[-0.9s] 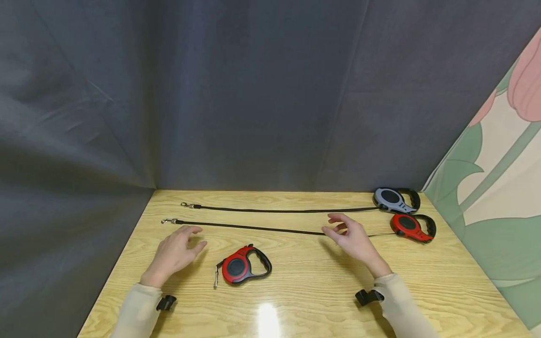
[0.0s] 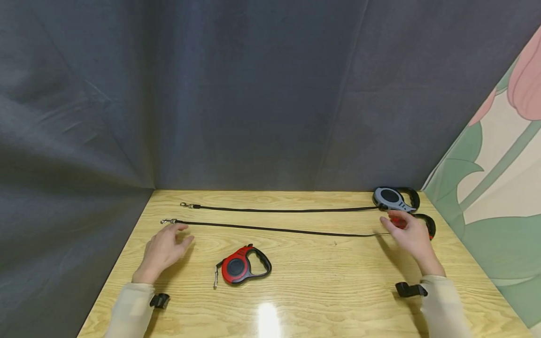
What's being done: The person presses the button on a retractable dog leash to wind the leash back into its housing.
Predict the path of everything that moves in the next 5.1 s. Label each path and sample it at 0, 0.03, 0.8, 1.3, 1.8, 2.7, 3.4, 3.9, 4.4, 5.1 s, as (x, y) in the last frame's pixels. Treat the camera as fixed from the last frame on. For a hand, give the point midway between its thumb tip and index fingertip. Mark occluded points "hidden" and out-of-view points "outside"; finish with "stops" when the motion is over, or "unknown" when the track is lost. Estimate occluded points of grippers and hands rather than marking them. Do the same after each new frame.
left hand: (196, 231) (196, 231) (186, 226) (185, 228) (186, 231) (188, 233) (187, 229) (186, 228) (178, 235) (178, 242)
right hand: (389, 215) (391, 215) (421, 217) (436, 221) (436, 225) (422, 235) (421, 240) (421, 242) (418, 239) (421, 228)

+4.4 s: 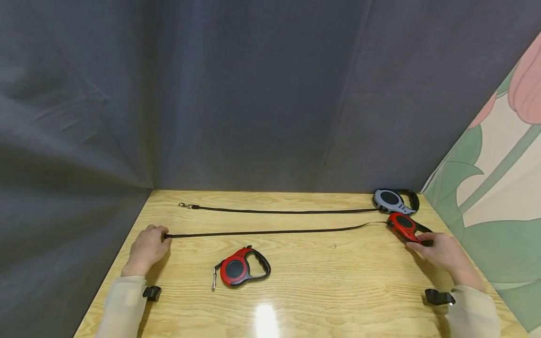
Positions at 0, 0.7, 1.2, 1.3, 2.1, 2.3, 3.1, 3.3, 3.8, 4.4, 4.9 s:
red retractable dog leash: (408, 229) (410, 223) (411, 224) (412, 225) (411, 225) (411, 225) (409, 225) (411, 227) (415, 222) (419, 219) (426, 216)
left hand: (175, 236) (175, 243) (175, 245) (175, 245) (170, 235) (169, 235) (160, 228) (160, 228) (159, 228) (151, 224) (140, 221)
right hand: (418, 242) (421, 231) (428, 223) (429, 224) (432, 225) (431, 225) (429, 226) (428, 224) (430, 220) (438, 217) (448, 216)

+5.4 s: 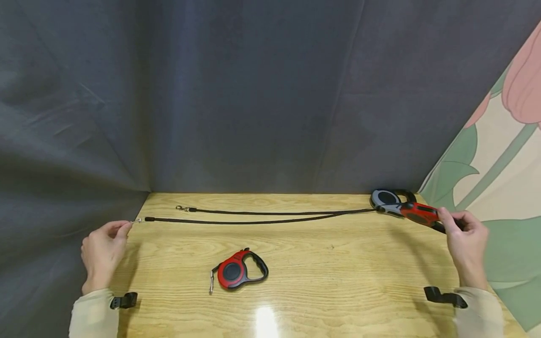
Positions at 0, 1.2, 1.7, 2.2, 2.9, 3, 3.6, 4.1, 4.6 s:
red retractable dog leash: (424, 215) (432, 222) (432, 223) (426, 222) (419, 225) (416, 225) (411, 227) (403, 226) (397, 226)
left hand: (133, 225) (123, 227) (122, 226) (126, 223) (129, 223) (132, 223) (143, 225) (143, 224) (148, 224)
right hand: (448, 216) (459, 222) (461, 225) (455, 223) (445, 223) (443, 223) (436, 223) (425, 221) (418, 222)

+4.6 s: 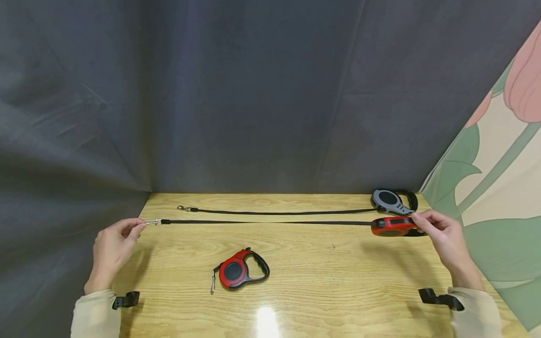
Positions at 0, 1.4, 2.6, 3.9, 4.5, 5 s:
red retractable dog leash: (398, 226) (387, 228) (378, 230) (377, 229) (374, 228) (370, 228)
left hand: (149, 224) (157, 224) (164, 224) (181, 227) (185, 227) (186, 227)
right hand: (419, 222) (407, 223) (397, 226) (397, 223) (395, 224) (389, 223)

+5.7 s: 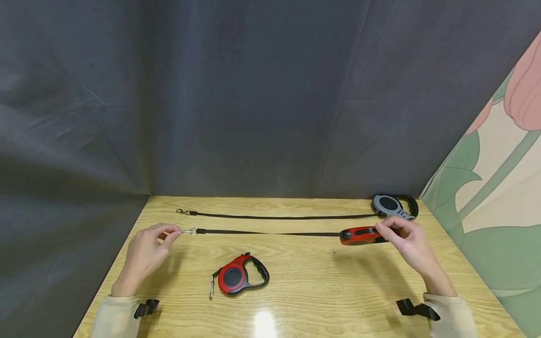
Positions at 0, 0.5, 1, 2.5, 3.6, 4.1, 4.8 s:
red retractable dog leash: (364, 236) (361, 234) (357, 234) (339, 234) (327, 235) (322, 237) (319, 239)
left hand: (187, 231) (189, 232) (190, 232) (197, 233) (202, 235) (206, 237) (210, 239)
right hand: (383, 231) (379, 230) (375, 229) (356, 228) (344, 230) (338, 232) (335, 234)

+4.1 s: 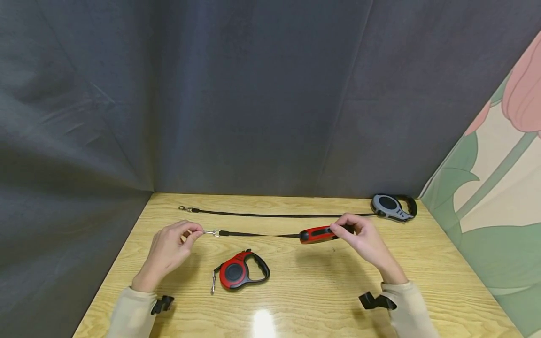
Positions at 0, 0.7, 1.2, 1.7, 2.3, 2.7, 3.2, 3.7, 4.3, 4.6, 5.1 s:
red retractable dog leash: (322, 234) (319, 236) (316, 237) (311, 239) (306, 240) (303, 242) (301, 242) (298, 245) (294, 248) stops
left hand: (208, 233) (212, 235) (215, 236) (218, 237) (222, 239) (226, 241) (230, 244) (235, 246) (241, 251) (245, 254) (248, 259)
right hand: (338, 230) (335, 231) (332, 232) (328, 234) (323, 237) (320, 238) (318, 239) (315, 242) (311, 245) stops

